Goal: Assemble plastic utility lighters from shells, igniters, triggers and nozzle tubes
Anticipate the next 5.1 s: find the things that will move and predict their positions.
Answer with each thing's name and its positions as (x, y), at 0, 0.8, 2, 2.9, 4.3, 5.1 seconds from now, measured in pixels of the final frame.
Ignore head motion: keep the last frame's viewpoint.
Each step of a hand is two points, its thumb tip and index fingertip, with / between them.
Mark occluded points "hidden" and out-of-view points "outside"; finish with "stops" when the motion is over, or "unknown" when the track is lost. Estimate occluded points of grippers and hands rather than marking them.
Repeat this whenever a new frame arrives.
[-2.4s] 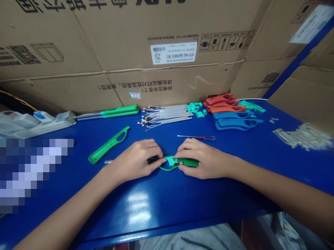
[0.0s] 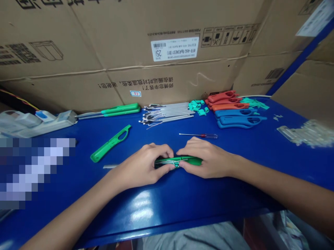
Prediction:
right hand: (182, 163)/(178, 161) (178, 160)/(179, 165) (178, 159)/(182, 167) (179, 161)/(182, 167) (181, 158)/(177, 152) (288, 140)/(287, 140)

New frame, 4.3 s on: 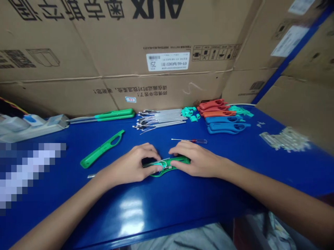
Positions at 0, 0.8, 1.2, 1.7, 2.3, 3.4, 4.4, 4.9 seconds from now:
clear plastic fuel tank: hidden (266, 139) (238, 150) (179, 145) (171, 149) (172, 149) (179, 160) (180, 159)
right hand: (172, 163)/(168, 157) (267, 145)/(267, 145) (249, 154)/(243, 151) (184, 138)/(176, 139) (177, 151)/(169, 152) (171, 154)/(166, 146) (176, 168)/(173, 163) (175, 167)/(172, 163)

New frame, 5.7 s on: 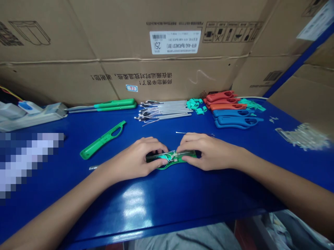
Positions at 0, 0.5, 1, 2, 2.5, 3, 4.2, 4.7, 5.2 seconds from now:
clear plastic fuel tank: (185, 154) (188, 148) (187, 151) (189, 148) (188, 148) stops
left hand: (168, 160)/(170, 158) (168, 159)/(172, 153) (171, 157)/(174, 156) (170, 152)/(172, 155) stops
right hand: (184, 157)/(177, 157) (187, 152)/(180, 152) (186, 154)/(179, 154) (189, 151)/(181, 152) (188, 151)/(180, 152) (187, 152)/(180, 153) stops

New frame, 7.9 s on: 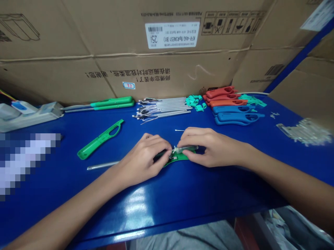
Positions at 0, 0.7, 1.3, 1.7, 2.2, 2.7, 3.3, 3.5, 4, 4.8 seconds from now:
left hand: (172, 152)/(173, 155) (170, 164)/(170, 153) (169, 163)/(170, 155) (169, 163)/(170, 155) (170, 163)/(171, 156) (170, 164)/(172, 158) (171, 164)/(170, 157) (170, 161)/(170, 155) (172, 165)/(167, 157) (172, 164)/(167, 158)
right hand: (185, 152)/(178, 153) (184, 153)/(177, 154) (183, 154)/(176, 156) (182, 155)/(176, 156) (183, 154)/(176, 156) (182, 155)/(176, 157) (182, 156)/(175, 157) (182, 155)/(176, 156) (183, 155)/(176, 157) (183, 157)/(175, 159)

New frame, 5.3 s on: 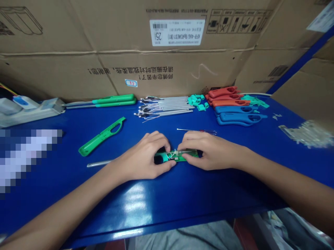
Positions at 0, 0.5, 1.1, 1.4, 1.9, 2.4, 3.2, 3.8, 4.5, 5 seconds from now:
left hand: (173, 161)/(169, 155) (162, 147)/(166, 151) (165, 158)/(170, 154) (169, 163)/(170, 155) stops

